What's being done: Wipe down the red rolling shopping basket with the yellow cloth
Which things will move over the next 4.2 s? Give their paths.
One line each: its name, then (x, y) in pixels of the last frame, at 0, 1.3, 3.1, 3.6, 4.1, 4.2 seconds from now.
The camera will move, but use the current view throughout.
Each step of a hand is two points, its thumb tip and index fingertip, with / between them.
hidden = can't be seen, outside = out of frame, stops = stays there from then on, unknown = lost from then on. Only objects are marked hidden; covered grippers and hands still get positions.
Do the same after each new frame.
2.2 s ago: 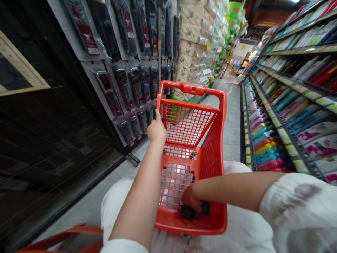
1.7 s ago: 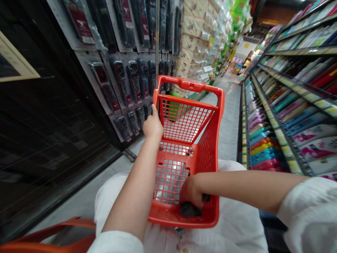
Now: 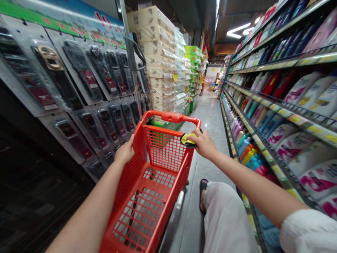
red rolling shopping basket: (152, 179) (156, 165) (162, 157) (162, 157) (165, 154) (166, 154)
yellow and gray cloth: (190, 139) (203, 117) (180, 153) (201, 138) (199, 145) (196, 142)
left hand: (133, 148)/(133, 135) (170, 174)/(168, 178) (177, 149)/(178, 154) (179, 151)/(177, 158) (181, 149)/(181, 155) (182, 148)/(184, 155)
right hand: (195, 144)/(186, 140) (202, 122)/(202, 119) (186, 158)/(180, 148) (198, 144)/(199, 134) (196, 149)/(198, 139) (196, 148)/(197, 138)

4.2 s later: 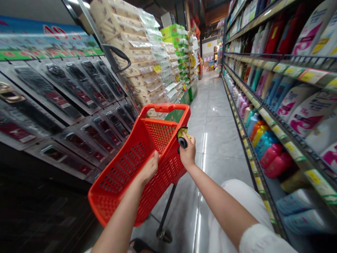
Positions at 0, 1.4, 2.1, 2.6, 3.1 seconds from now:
yellow and gray cloth: (182, 138) (180, 143) (182, 144) (181, 153) (161, 173)
left hand: (159, 151)/(170, 155) (150, 151)/(166, 157) (159, 155)/(169, 159) (157, 150)/(169, 159) (155, 147)/(171, 156)
right hand: (184, 145)/(183, 133) (184, 150)/(179, 138) (187, 150)/(179, 140) (180, 152)/(178, 146) (163, 176)/(161, 163)

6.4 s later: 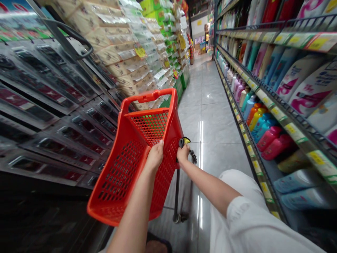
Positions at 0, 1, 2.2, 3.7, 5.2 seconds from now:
red rolling shopping basket: (143, 155) (141, 151) (139, 151) stops
yellow and gray cloth: (184, 143) hidden (164, 148) (166, 142) (159, 167)
left hand: (165, 139)/(169, 149) (160, 150)/(166, 149) (145, 155)/(159, 155) (130, 161)/(156, 155) (148, 156)/(157, 155)

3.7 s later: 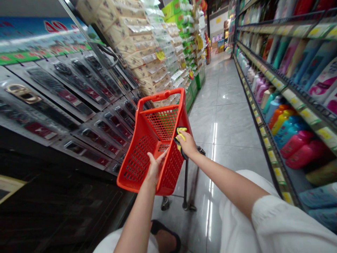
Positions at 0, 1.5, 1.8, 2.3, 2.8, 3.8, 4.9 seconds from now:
yellow and gray cloth: (181, 138) (174, 159) (182, 147) (184, 141) (187, 134) (195, 131) hidden
left hand: (150, 151)/(171, 148) (166, 147)/(172, 148) (168, 149)/(174, 148) (169, 153)/(173, 151) (171, 154)/(173, 152) (168, 158)/(170, 156) (167, 151)/(172, 152)
right hand: (178, 136)/(177, 131) (172, 161)/(171, 153) (179, 152)/(181, 145) unknown

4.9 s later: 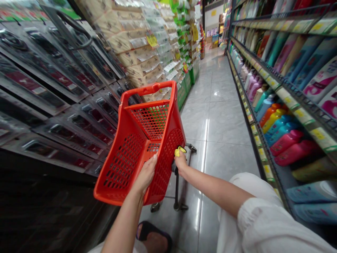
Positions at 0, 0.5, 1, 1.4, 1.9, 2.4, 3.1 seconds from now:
red rolling shopping basket: (145, 145) (143, 147) (144, 148) (147, 144) (147, 142) stops
yellow and gray cloth: hidden hidden (176, 151) (174, 152) (164, 169) (160, 167) (163, 177)
left hand: (159, 154)/(165, 153) (160, 155)/(167, 152) (160, 156)/(169, 154) (164, 151)/(171, 149) (154, 147)/(168, 151) (145, 148)/(166, 149) (159, 146)/(169, 148)

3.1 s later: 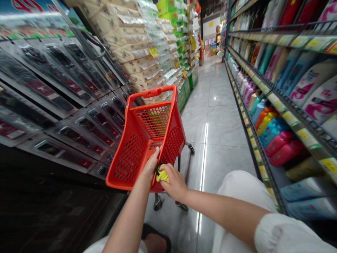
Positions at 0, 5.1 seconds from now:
red rolling shopping basket: (150, 141) (154, 134)
yellow and gray cloth: (162, 175) (189, 157)
left hand: (159, 146)/(168, 149) (184, 149)/(176, 160)
right hand: (163, 180)/(158, 171) (188, 150)/(188, 150)

